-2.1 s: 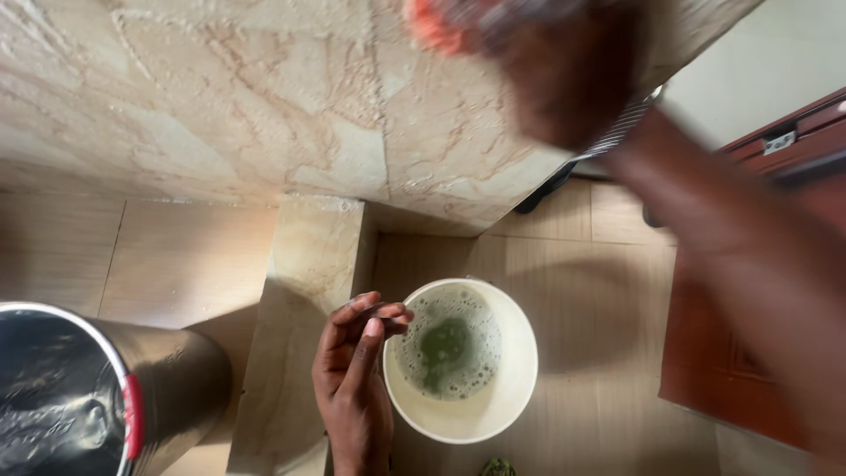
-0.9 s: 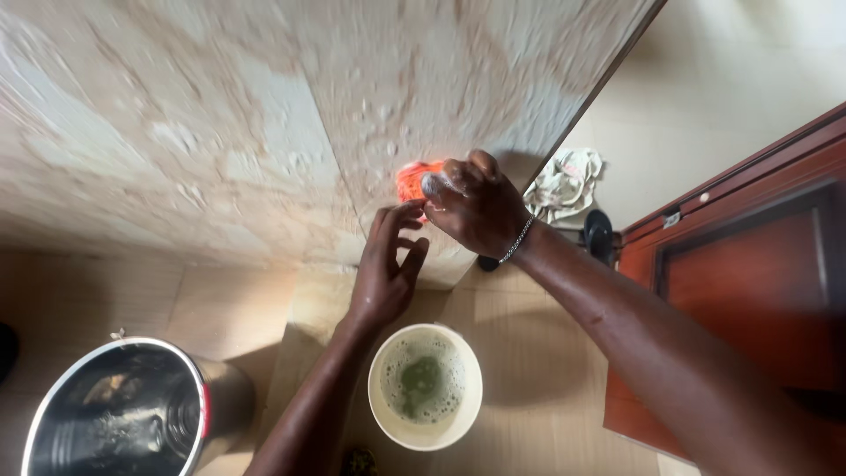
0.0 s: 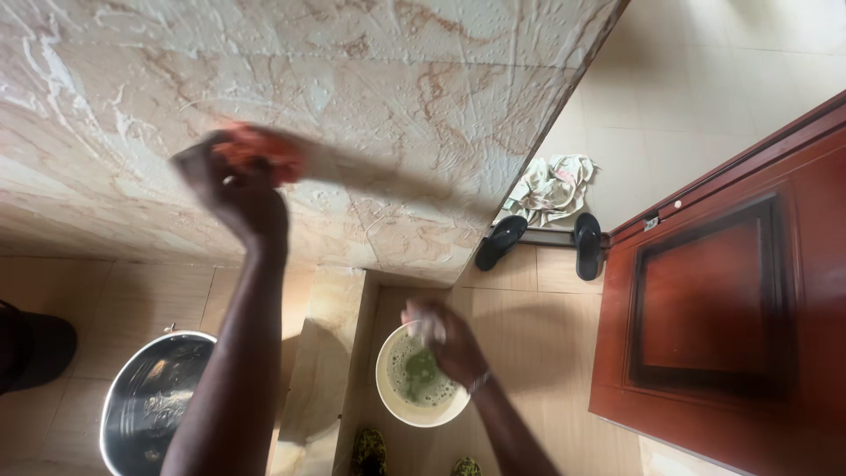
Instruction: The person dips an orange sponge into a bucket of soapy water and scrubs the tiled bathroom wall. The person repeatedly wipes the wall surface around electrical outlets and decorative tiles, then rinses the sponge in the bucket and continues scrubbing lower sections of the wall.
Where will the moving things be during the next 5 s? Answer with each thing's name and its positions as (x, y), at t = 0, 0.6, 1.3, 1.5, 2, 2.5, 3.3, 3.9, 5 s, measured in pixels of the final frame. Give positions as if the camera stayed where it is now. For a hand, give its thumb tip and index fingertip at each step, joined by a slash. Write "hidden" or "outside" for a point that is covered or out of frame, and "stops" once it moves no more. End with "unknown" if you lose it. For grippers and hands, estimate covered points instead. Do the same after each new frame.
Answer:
orange mesh sponge: (260, 152) (446, 178) (461, 231) (444, 236) (469, 212) (400, 229) (415, 213) (450, 220) (433, 267)
left hand: (249, 154)/(236, 140) (460, 205)/(479, 195) (468, 241)/(472, 232) (443, 248)/(450, 241) (468, 211)/(475, 202) (397, 239)/(410, 232) (406, 238)/(414, 209) (433, 228)/(437, 210) (414, 349)/(406, 327)
right hand: (426, 333)/(411, 306) (425, 439)/(411, 407) (449, 438)/(433, 405) (451, 450)/(437, 419) (441, 444)/(427, 414) (434, 393)/(427, 374) (404, 256)/(427, 216) (438, 259)/(439, 229) (442, 285)/(438, 257)

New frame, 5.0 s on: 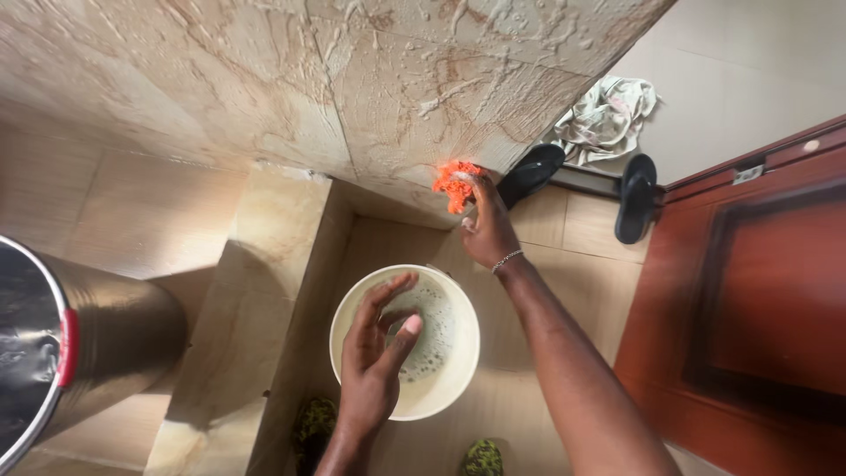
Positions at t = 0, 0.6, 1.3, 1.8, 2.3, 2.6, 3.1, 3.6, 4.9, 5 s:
orange mesh sponge: (455, 184) (443, 193) (433, 185) (338, 104) (392, 177) (342, 167) (369, 191) (344, 188) (358, 207) (365, 218)
left hand: (414, 323)/(403, 279) (396, 321)/(382, 258) (245, 274)/(247, 240) (185, 277)/(184, 251) (106, 281)/(99, 255) (113, 278)/(100, 258) (116, 276)/(110, 254) (118, 276)/(118, 252) (120, 276)/(105, 258) (135, 275)/(128, 260)
right hand: (466, 215)/(467, 167) (448, 216)/(451, 181) (436, 190)/(459, 169) (344, 141)/(335, 117) (408, 202)/(392, 186) (350, 188)/(332, 161) (381, 214)/(363, 200) (339, 197)/(357, 183) (370, 195)/(375, 193) (372, 191)/(377, 187)

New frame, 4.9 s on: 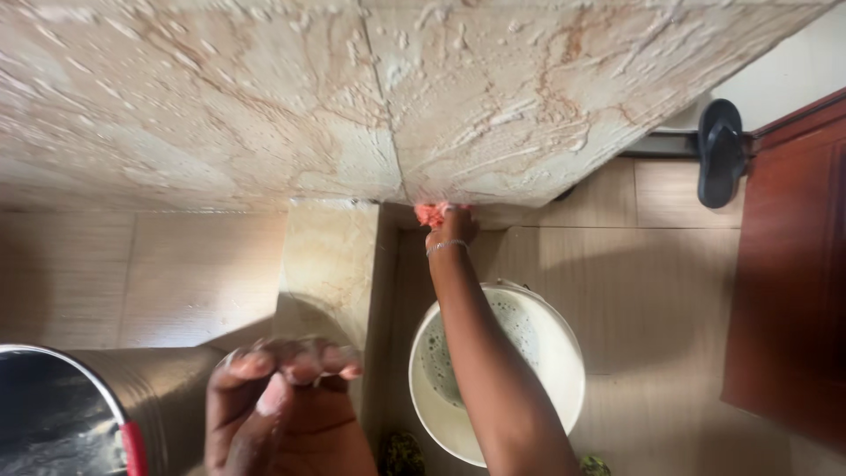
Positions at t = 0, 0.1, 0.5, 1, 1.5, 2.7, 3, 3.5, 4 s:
orange mesh sponge: (434, 214) (444, 225) (523, 212) (519, 220) (540, 218) (493, 404) (490, 407) (494, 384) (450, 152)
left hand: (271, 399)/(248, 379) (295, 396)/(281, 377) (364, 386)/(352, 369) (383, 383)/(371, 364) (408, 386)/(402, 367) (418, 447)/(411, 420) (443, 466)/(433, 443) (442, 433)/(441, 415) (428, 426)/(426, 402)
right hand: (446, 199)/(450, 195) (447, 193)/(451, 188) (521, 212)/(533, 207) (527, 201)/(535, 209) (548, 231)/(549, 209) (492, 411)/(489, 403) (495, 419)/(495, 413) (486, 389)/(488, 388) (486, 189)/(476, 166)

